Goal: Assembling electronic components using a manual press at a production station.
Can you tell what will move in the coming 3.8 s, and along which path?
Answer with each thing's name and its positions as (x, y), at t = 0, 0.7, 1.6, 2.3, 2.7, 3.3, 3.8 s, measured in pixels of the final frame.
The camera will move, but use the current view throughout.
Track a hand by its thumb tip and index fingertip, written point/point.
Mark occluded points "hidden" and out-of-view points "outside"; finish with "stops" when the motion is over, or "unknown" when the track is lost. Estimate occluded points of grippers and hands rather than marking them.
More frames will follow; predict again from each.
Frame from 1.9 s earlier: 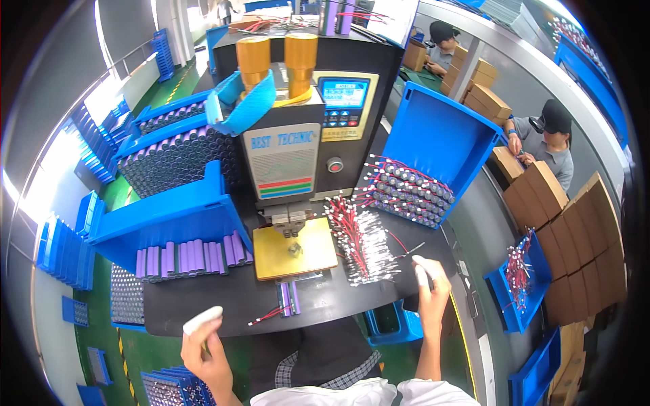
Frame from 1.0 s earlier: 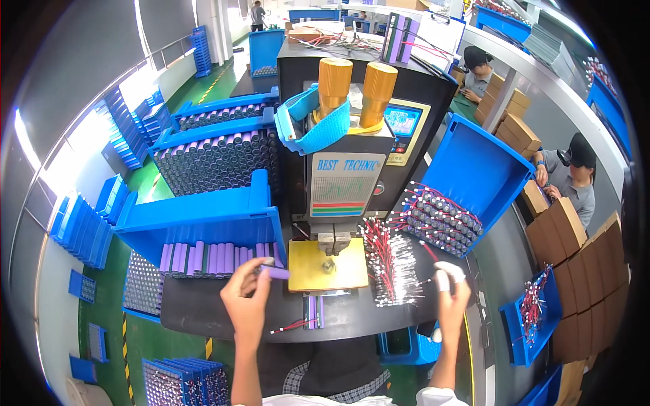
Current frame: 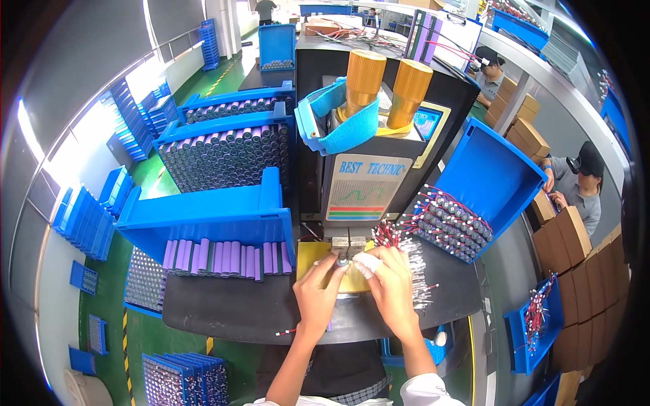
purple battery cell: (341, 264) (338, 265) (355, 297) (343, 268) (340, 266) (349, 288) (334, 315)
red and black wire lead with metal strip: (355, 258) (353, 260) (333, 313) hidden hidden (341, 305) (312, 323)
left hand: (341, 268)/(333, 259) (338, 267)/(329, 264) (343, 293)/(339, 286) (346, 274)/(341, 261) (337, 268)/(331, 261) (350, 284)/(348, 268) (278, 277)/(282, 258)
right hand: (362, 273)/(357, 256) (362, 272)/(357, 258) (359, 284)/(356, 274) (346, 297)/(353, 268) (343, 290)/(351, 261) (354, 307)/(353, 269) (340, 332)/(335, 297)

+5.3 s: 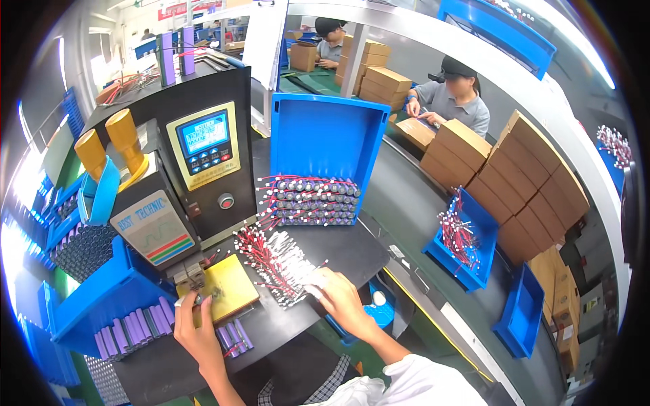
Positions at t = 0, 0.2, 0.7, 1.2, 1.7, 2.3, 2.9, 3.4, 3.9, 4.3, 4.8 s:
purple battery cell: (196, 310) (194, 306) (195, 311) (223, 293) (223, 290) (219, 293) (218, 292) (218, 290) (226, 333) (225, 328) (223, 326)
red and black wire lead with metal strip: hidden (311, 282) (287, 281) (236, 276) (214, 280) (209, 286) (213, 280) (221, 277) (219, 300) (209, 348) (223, 352)
left hand: (204, 302)/(195, 296) (200, 299)/(192, 291) (204, 309)/(189, 292) (229, 296)/(216, 291) (226, 295)/(216, 292) (222, 295)/(211, 287) (223, 295)/(211, 286) (222, 294)/(212, 291) (234, 320)/(220, 317) (223, 320)/(209, 318) (230, 324)/(216, 304)
right hand: (308, 293)/(304, 282) (317, 279)/(316, 268) (295, 284)/(289, 275) (251, 283)/(243, 274) (237, 286)/(225, 278) (234, 286)/(224, 278) (242, 288)/(234, 275) (247, 286)/(238, 274) (224, 296)/(225, 287) (222, 314)/(216, 304) (225, 316)/(216, 300)

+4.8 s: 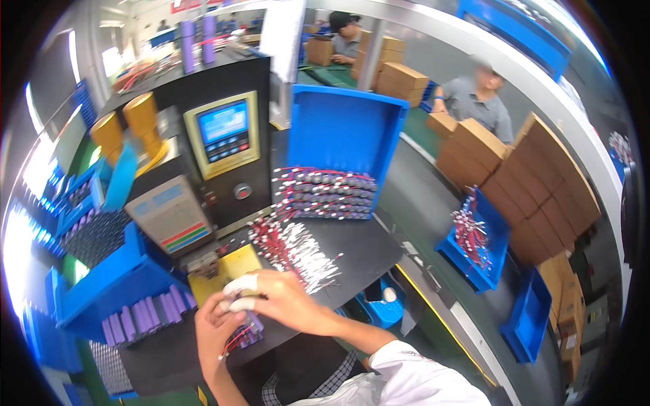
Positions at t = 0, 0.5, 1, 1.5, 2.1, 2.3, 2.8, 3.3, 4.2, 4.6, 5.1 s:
purple battery cell: (236, 315) (258, 310) (230, 282) (230, 280) (268, 324) (262, 321) (256, 324) stops
purple battery cell: hidden hidden hidden hidden (187, 290) (190, 297) (184, 306) (230, 284) (235, 278) (234, 280) (254, 301)
red and black wire lead with metal strip: (235, 341) (239, 335) hidden hidden (253, 346) (246, 339) (242, 341) hidden hidden hidden hidden
red and black wire lead with metal strip: hidden hidden hidden hidden hidden hidden (315, 288) (324, 262) (237, 269) (237, 271) (259, 282)
left hand: (243, 314)/(229, 292) (258, 307)/(246, 284) (246, 283)/(237, 277) (239, 281)/(230, 278) (211, 304)/(206, 297) (198, 312)/(187, 297) (181, 312)/(172, 302) (236, 290)/(224, 280) (237, 282)/(228, 275) (238, 281)/(227, 275) (266, 301)/(253, 290)
right hand: (238, 304)/(231, 288) (248, 294)/(241, 280) (254, 292)/(237, 274) (262, 290)/(235, 271) (285, 336)/(260, 303) (274, 338)/(253, 306) (323, 296)/(315, 287) (334, 263)/(334, 258) (249, 276)/(241, 268) (250, 276)/(242, 269) (260, 272)/(263, 264)

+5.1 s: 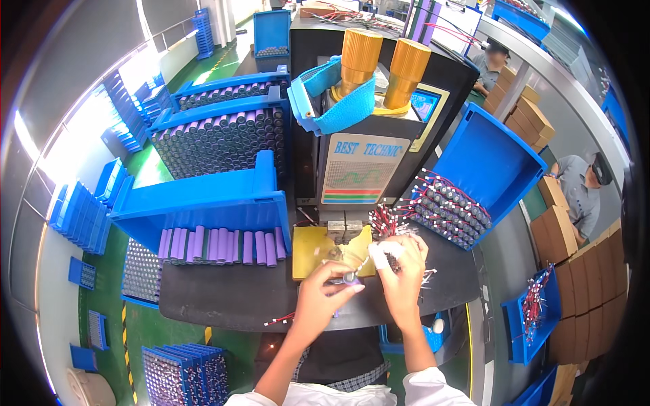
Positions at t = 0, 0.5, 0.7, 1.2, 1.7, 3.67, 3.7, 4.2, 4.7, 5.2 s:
purple battery cell: (346, 279) (348, 283) (347, 283) (339, 253) (335, 250) (340, 300) stops
purple battery cell: hidden hidden hidden hidden (278, 243) (332, 252) (333, 252) (336, 249) (339, 243) (339, 245)
red and black wire lead with metal strip: (361, 264) (327, 300) (326, 309) hidden hidden hidden hidden hidden hidden hidden
red and black wire lead with metal strip: hidden hidden hidden hidden hidden (416, 287) (415, 287) (419, 292) (437, 267) (402, 271)
left hand: (357, 284)/(349, 268) (342, 278)/(330, 259) (343, 280)/(343, 261) (342, 259)/(337, 247) (336, 253)/(329, 246) (336, 258)/(324, 244) (337, 257)/(324, 242) (339, 257)/(331, 240) (337, 253)/(332, 238) (340, 252)/(334, 237)
right hand: (369, 255)/(376, 250) (354, 270)/(352, 256) (351, 274)/(352, 257) (345, 280)/(347, 255) (347, 270)/(347, 247) (421, 296)/(421, 287) (422, 295)/(423, 286) (429, 292)/(429, 287) (437, 286)/(440, 281) (403, 290)/(404, 278)

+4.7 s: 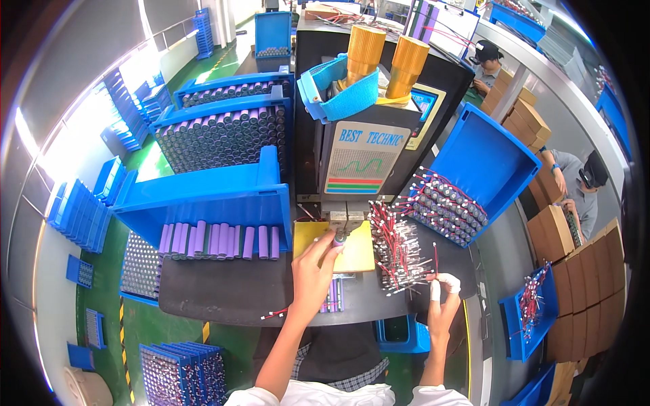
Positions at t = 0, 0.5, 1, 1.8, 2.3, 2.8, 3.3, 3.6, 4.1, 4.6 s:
purple battery cell: (339, 240) (339, 241) (339, 239) (336, 240) (339, 240) (343, 286) (350, 282) (350, 281) (339, 252) (336, 243)
red and black wire lead with metal strip: (435, 264) (400, 267) (377, 250) (349, 234) (350, 235) (349, 259) (331, 272) (325, 293) (331, 289) (332, 289)
left hand: (337, 249)/(332, 234) (340, 247)/(334, 233) (339, 246)/(332, 234) (338, 246)/(331, 232) (339, 248)/(333, 236) (356, 287)/(345, 277) (356, 294)/(351, 286) (339, 273)/(328, 257) (344, 260)/(340, 245) (338, 247)/(331, 239)
right hand: (435, 283)/(438, 277) (402, 285)/(403, 273) (383, 262)/(382, 251) (354, 245)/(356, 237) (358, 251)/(355, 237) (372, 251)/(372, 247) (356, 264)/(350, 256) (354, 271)/(352, 259) (346, 280)/(349, 255) (345, 267)/(347, 241)

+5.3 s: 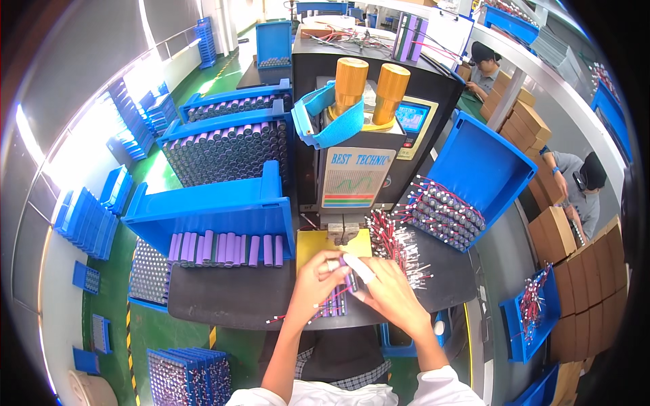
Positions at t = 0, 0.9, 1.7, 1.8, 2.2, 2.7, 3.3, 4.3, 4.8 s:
purple battery cell: (350, 276) (344, 299) stops
purple battery cell: (268, 250) (271, 249) (334, 255) (334, 254) (336, 250) (336, 250) (334, 251) (335, 250) (336, 245)
red and black wire lead with metal strip: (333, 295) (323, 309) hidden hidden hidden hidden hidden hidden hidden
red and black wire lead with metal strip: hidden hidden (413, 248) (419, 250) (396, 241) (348, 243) (346, 246) (346, 246) (357, 237)
left hand: (345, 268)/(341, 254) (274, 259)/(272, 246) (340, 261)/(329, 247) (341, 262)/(330, 247) (336, 258)/(326, 248) (333, 257)/(329, 245) (332, 254)/(326, 247) (331, 255)/(326, 247) (334, 253)/(326, 241)
right hand: (357, 292)/(350, 258) (392, 284)/(396, 274) (411, 263)/(413, 256) (420, 257)/(422, 252) (401, 244)/(400, 238) (354, 253)/(352, 244) (353, 252)/(352, 245) (353, 253)/(354, 245) (378, 283)/(380, 268)

